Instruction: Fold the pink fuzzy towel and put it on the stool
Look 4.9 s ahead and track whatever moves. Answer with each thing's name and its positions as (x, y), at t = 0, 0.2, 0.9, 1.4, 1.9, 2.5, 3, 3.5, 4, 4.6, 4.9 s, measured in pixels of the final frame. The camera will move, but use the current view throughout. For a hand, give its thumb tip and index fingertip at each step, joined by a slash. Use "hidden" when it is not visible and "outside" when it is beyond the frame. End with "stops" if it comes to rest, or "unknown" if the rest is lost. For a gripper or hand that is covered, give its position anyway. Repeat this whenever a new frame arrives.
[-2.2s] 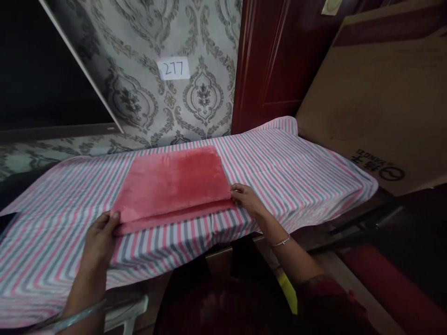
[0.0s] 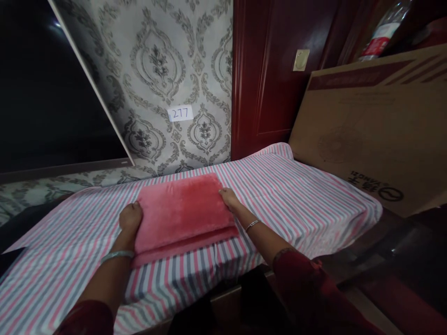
left hand: (136, 202)/(138, 209) (141, 193)/(140, 202) (143, 198)/(143, 195) (148, 194)/(150, 187) (148, 198)/(150, 190) (167, 206)/(167, 195) (179, 226)/(175, 211) (168, 234)/(159, 219) (154, 237)/(150, 223) (190, 242)/(188, 220) (192, 248)/(191, 227)
right hand: (217, 190)/(215, 195) (214, 182)/(213, 185) (213, 186)/(211, 180) (213, 187)/(208, 179) (214, 186)/(211, 179) (212, 184)/(212, 179) (200, 226)/(198, 211) (202, 226)/(198, 212) (207, 234)/(203, 216) (195, 233)/(189, 218) (196, 240)/(192, 225)

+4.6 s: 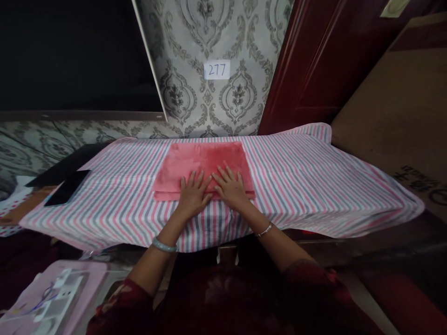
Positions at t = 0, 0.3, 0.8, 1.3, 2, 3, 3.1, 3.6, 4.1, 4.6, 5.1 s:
left hand: (210, 192)/(209, 175) (210, 197)/(211, 182) (222, 202)/(225, 184) (220, 202)/(224, 184) (219, 200)/(224, 183) (215, 159)/(211, 152) (204, 158)/(199, 151) (181, 158)/(175, 153) (181, 156)/(175, 152) (224, 150)/(222, 147) (180, 150)/(178, 149)
right hand: (215, 186)/(211, 173) (215, 191)/(213, 180) (204, 173)/(197, 164) (209, 155)/(207, 148) (220, 152)/(219, 147) (223, 158)/(221, 153) (223, 158)/(221, 153) (225, 148)/(223, 143) (229, 146)/(227, 147) stops

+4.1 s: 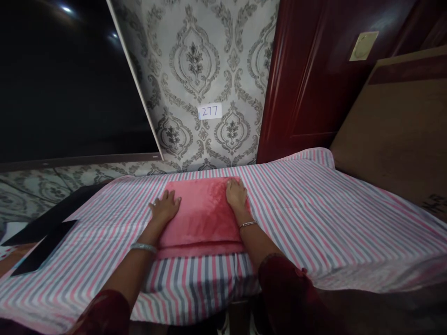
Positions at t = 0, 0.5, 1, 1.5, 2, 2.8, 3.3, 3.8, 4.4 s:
left hand: (179, 196)/(173, 191) (225, 186)/(222, 181) (178, 188)/(177, 186) (180, 187)/(174, 182) (235, 215)/(232, 201) (163, 226)/(160, 215) (188, 222)/(183, 208) (186, 224)/(183, 211) (157, 240)/(155, 226)
right hand: (230, 182)/(228, 181) (227, 182)/(226, 183) (228, 182)/(226, 182) (228, 180)/(226, 181) (243, 188)/(236, 181) unknown

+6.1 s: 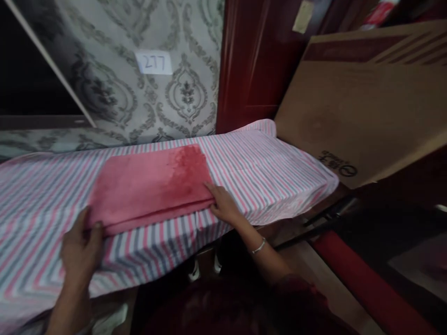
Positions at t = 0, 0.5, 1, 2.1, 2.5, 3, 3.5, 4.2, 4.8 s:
pink fuzzy towel: (154, 186) (156, 187) (156, 186) (157, 190) (156, 189) (156, 190) (154, 187) (140, 169) (164, 197)
left hand: (99, 224)/(86, 207) (113, 235)/(99, 209) (111, 232)/(101, 209) (107, 240)/(99, 211) (106, 239)/(97, 212) (106, 239)/(95, 211) (102, 239)/(94, 211) (18, 192)/(28, 178) (95, 156)/(90, 162)
right hand: (212, 205)/(203, 183) (213, 199)/(202, 185) (215, 197)/(203, 182) (215, 205)/(207, 186) (216, 205)/(207, 187) (215, 204)/(206, 186) (212, 189)/(200, 176) (212, 143)/(206, 132) (202, 140)/(199, 148)

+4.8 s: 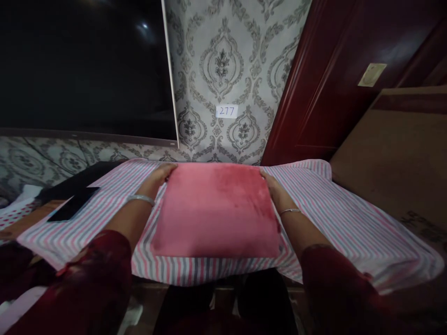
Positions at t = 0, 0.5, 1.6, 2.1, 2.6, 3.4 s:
pink fuzzy towel: (217, 207) (213, 213) (217, 193) (218, 204) (217, 203) (227, 217)
left hand: (182, 166)/(178, 168) (179, 189)/(175, 191) (185, 174)/(179, 164) (185, 188)/(181, 187) (188, 188)/(183, 186) (190, 213)/(182, 202)
right hand: (255, 168)/(250, 174) (258, 193)/(251, 199) (259, 191)/(260, 183) (253, 202)/(253, 201) (250, 200)/(250, 197) (264, 192)/(263, 189)

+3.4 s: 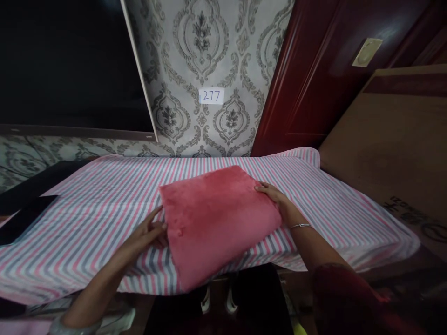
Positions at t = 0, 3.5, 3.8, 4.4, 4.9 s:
pink fuzzy towel: (217, 219) (209, 212) (210, 208) (208, 211) (201, 195)
left hand: (171, 222)/(163, 207) (179, 189)/(183, 191) (180, 200)/(183, 187) (183, 190)/(182, 187) (166, 166)/(163, 160)
right hand: (255, 187)/(254, 183) (244, 207)/(244, 199) (240, 208)/(240, 200) (242, 211)/(240, 206) (242, 177)/(240, 167)

